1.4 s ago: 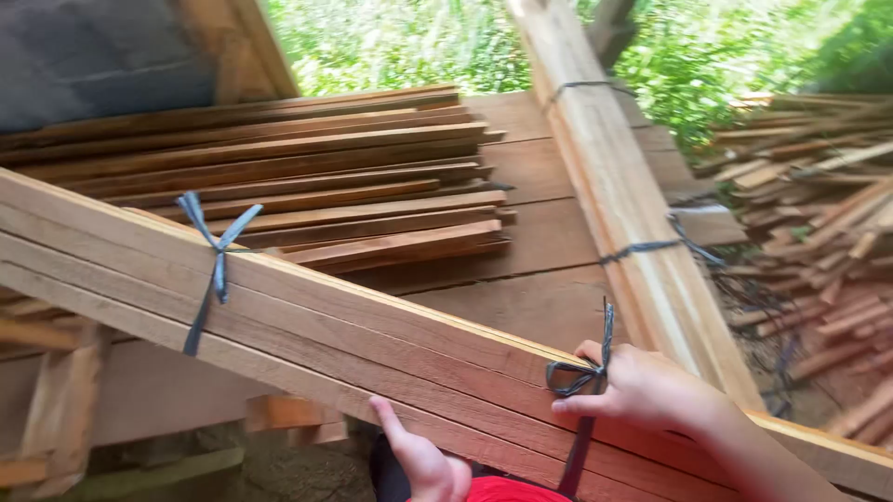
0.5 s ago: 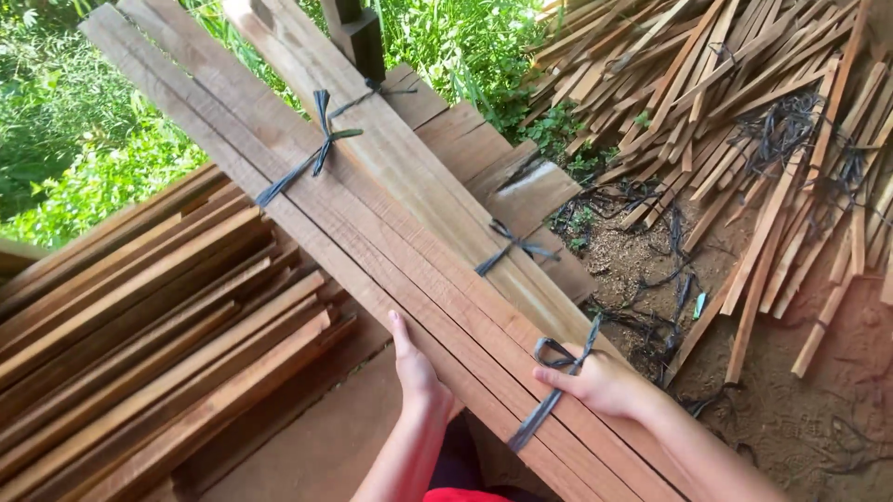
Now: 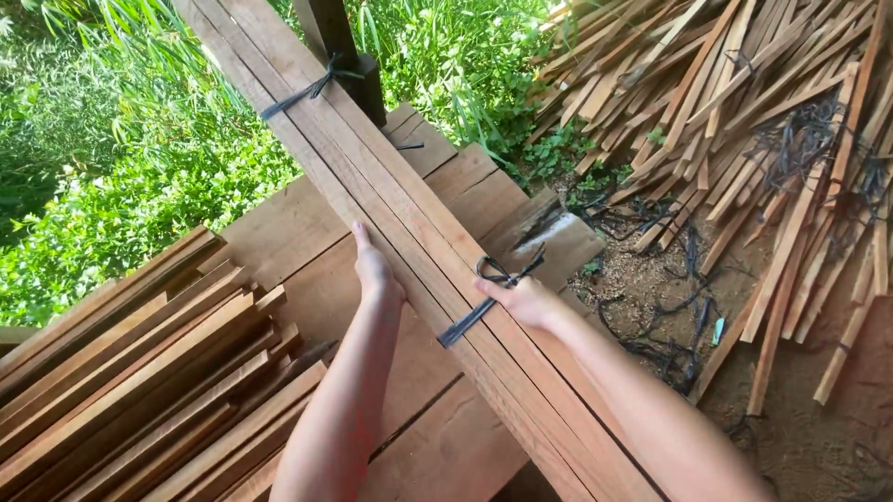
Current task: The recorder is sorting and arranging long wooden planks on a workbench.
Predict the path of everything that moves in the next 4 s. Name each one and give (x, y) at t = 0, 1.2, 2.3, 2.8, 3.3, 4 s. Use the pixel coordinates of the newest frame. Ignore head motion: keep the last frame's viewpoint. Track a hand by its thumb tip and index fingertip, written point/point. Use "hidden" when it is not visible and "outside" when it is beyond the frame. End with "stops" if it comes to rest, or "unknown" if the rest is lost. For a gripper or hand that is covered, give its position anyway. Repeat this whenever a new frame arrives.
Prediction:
tied bundle of wooden planks: (440, 272) (454, 281) (462, 280) (454, 280) (435, 252) (435, 241)
left hand: (356, 223)/(384, 229) (369, 229)/(352, 240) (461, 332)/(440, 324) (459, 329)/(434, 317) (493, 424)/(463, 405) outside/(550, 496)
right hand: (479, 286)/(494, 295) (488, 289)/(526, 278) (500, 284)/(495, 300) (498, 285)/(517, 279) (602, 414)/(614, 378) outside/(664, 499)

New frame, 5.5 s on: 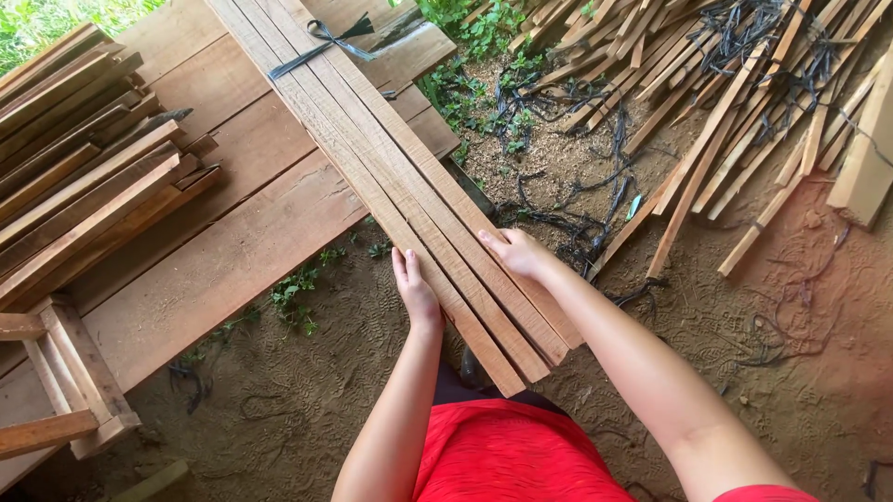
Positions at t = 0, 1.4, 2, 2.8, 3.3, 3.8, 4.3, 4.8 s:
tied bundle of wooden planks: (307, 59) outside stops
pale yellow wooden slat: hidden hidden (7, 330) (7, 330) (7, 330) (7, 330) (7, 330) (20, 349)
left hand: (408, 252)/(399, 241) (342, 262)/(316, 237) (78, 302)/(65, 287) outside outside outside outside outside
right hand: (478, 232)/(498, 232) (442, 214)/(453, 186) (186, 233)/(189, 205) outside outside outside outside outside

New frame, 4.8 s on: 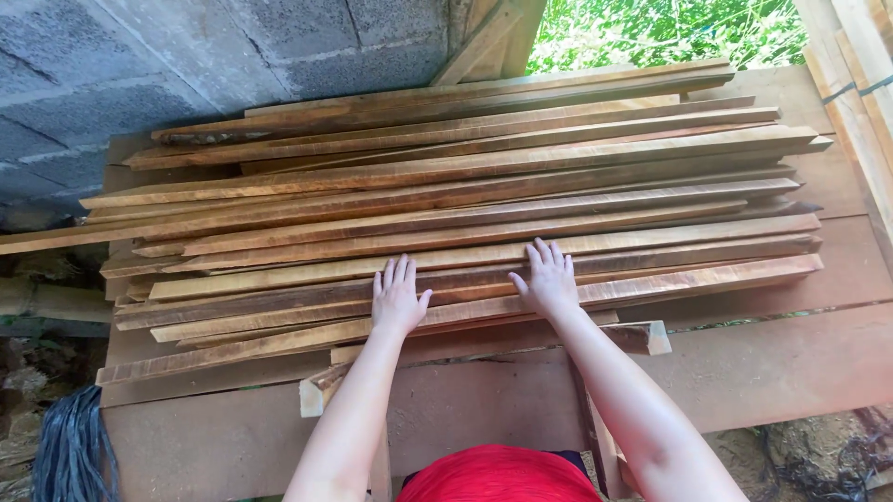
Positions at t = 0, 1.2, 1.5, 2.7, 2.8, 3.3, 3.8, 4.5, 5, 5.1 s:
pale yellow wooden slat: (477, 257) (477, 279) (478, 283) (481, 302) (478, 296) (474, 401) (471, 379) (471, 373) (477, 448) (476, 454)
left hand: (429, 292)/(409, 257) (425, 304)/(414, 273) (433, 312)/(415, 270) (434, 322)/(418, 299) (450, 318)/(418, 293) (450, 428)/(431, 397) (439, 399)/(429, 375) (440, 391)/(427, 366) (445, 466)/(428, 441) (441, 476)/(428, 449)
right hand: (511, 276)/(532, 244) (517, 294)/(525, 254) (510, 295)/(524, 258) (524, 307)/(527, 288) (527, 302)/(530, 282) (516, 423)/(530, 382) (488, 390)/(505, 361) (486, 387)/(508, 356) (494, 462)/(516, 433) (499, 472)/(516, 440)

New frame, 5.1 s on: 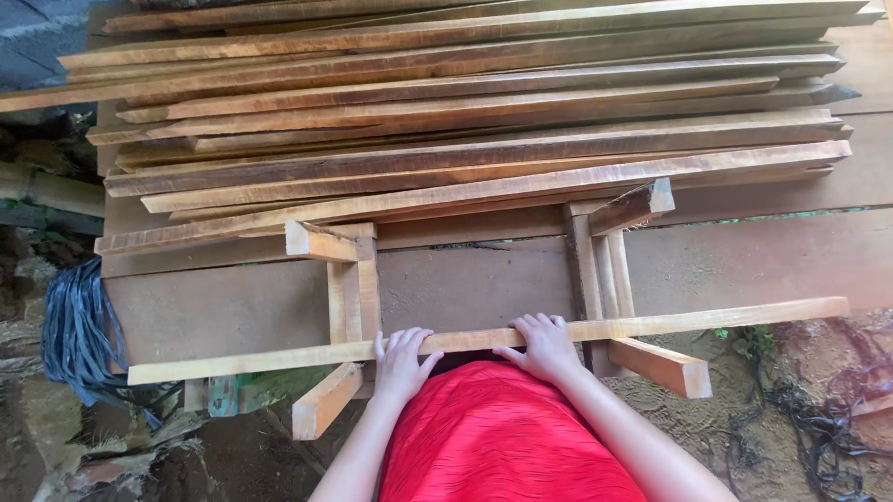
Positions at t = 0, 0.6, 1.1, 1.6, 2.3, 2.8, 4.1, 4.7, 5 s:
wooden slat with pointed tip: (453, 31) (453, 31) (453, 31) (453, 31) (453, 31) (453, 31) (473, 99) (460, 138) (460, 138)
left hand: (440, 356)/(428, 332) (449, 349)/(433, 332) (452, 344)/(439, 329) (454, 350)/(442, 335) (453, 343)/(445, 334) (463, 324)/(449, 328) (427, 117)/(414, 91) (419, 101)/(410, 102) (392, 30)/(370, 14)
right hand: (496, 351)/(515, 326) (497, 344)/(516, 323) (491, 337)/(519, 332) (502, 348)/(519, 327) (495, 336)/(521, 338) (488, 314)/(497, 313) (513, 113)/(530, 84) (522, 104)/(539, 90) (522, 27)/(538, 6)

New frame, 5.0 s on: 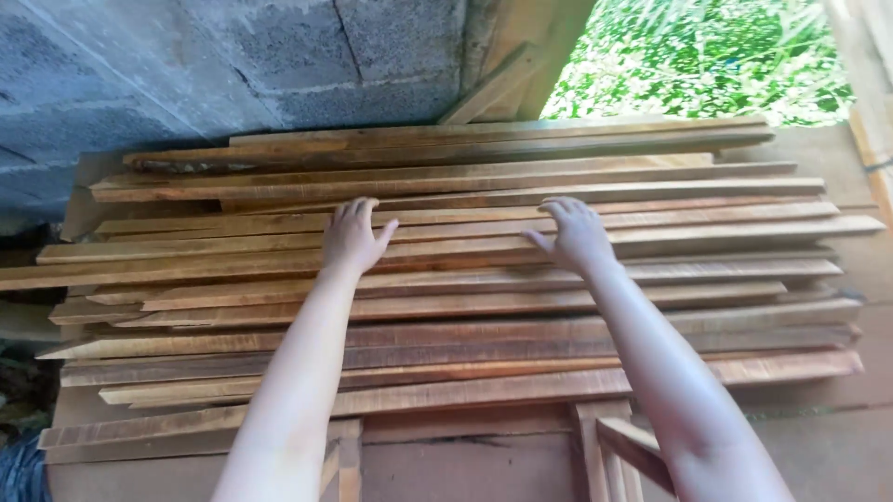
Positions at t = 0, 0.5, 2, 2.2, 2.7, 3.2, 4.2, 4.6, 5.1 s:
short light wooden slat: (467, 172) (467, 172) (456, 173) (454, 179) (453, 177) (474, 259) (469, 283) stops
reddish brown wooden slat: (453, 184) (453, 184) (451, 192) (449, 196) (451, 197) (469, 291) (463, 313) stops
left hand: (395, 221)/(373, 201) (373, 159)/(357, 126) (394, 189)/(364, 153) (396, 194)/(366, 159) (389, 193)/(376, 158) (395, 267)/(384, 233) (397, 169)/(371, 144) (395, 157)/(377, 141) (383, 160)/(371, 141)
right hand: (528, 231)/(543, 210) (500, 148)/(511, 113) (509, 178)/(527, 152) (507, 179)/(527, 155) (504, 173)/(531, 153) (556, 249)/(579, 224) (498, 154)/(528, 135) (502, 150)/(522, 130) (518, 155)/(547, 137)

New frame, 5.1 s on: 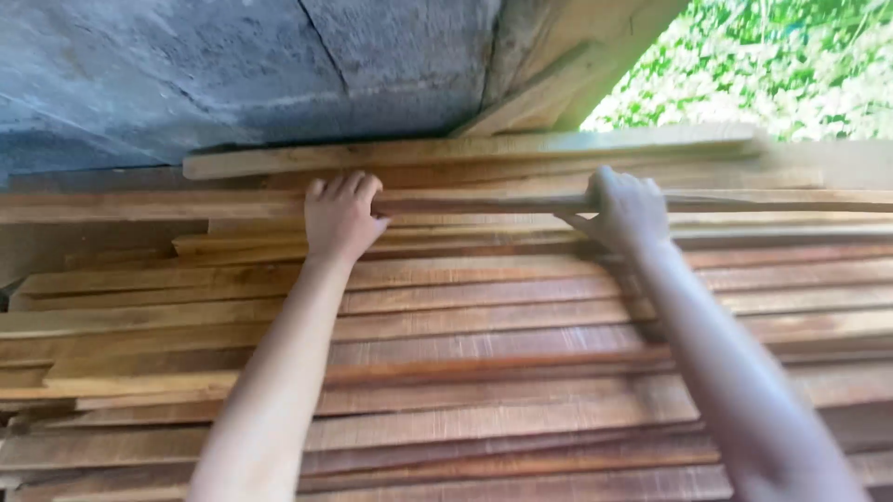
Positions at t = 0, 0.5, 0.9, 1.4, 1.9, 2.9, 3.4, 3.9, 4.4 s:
short light wooden slat: (488, 346) (488, 346) (488, 346) (512, 424) outside stops
long tapered orange wooden slat: (486, 204) (497, 377) (512, 419) (514, 469) (509, 455) outside stops
grey-brown wooden slat: hidden hidden hidden hidden hidden (532, 394) (516, 393) (527, 413) outside
left hand: (387, 217)/(371, 196) (448, 416)/(412, 333) (419, 440)/(399, 384) outside/(399, 427) (432, 421)/(396, 369) (431, 437)/(403, 399) (417, 416)/(389, 369) (425, 437)/(408, 400) outside
right hand: (559, 213)/(598, 193) (582, 414)/(603, 334) (597, 430)/(616, 389) outside/(614, 437) (542, 422)/(584, 368) (555, 454)/(579, 419) (539, 431)/(574, 372) (561, 428)/(580, 393) outside

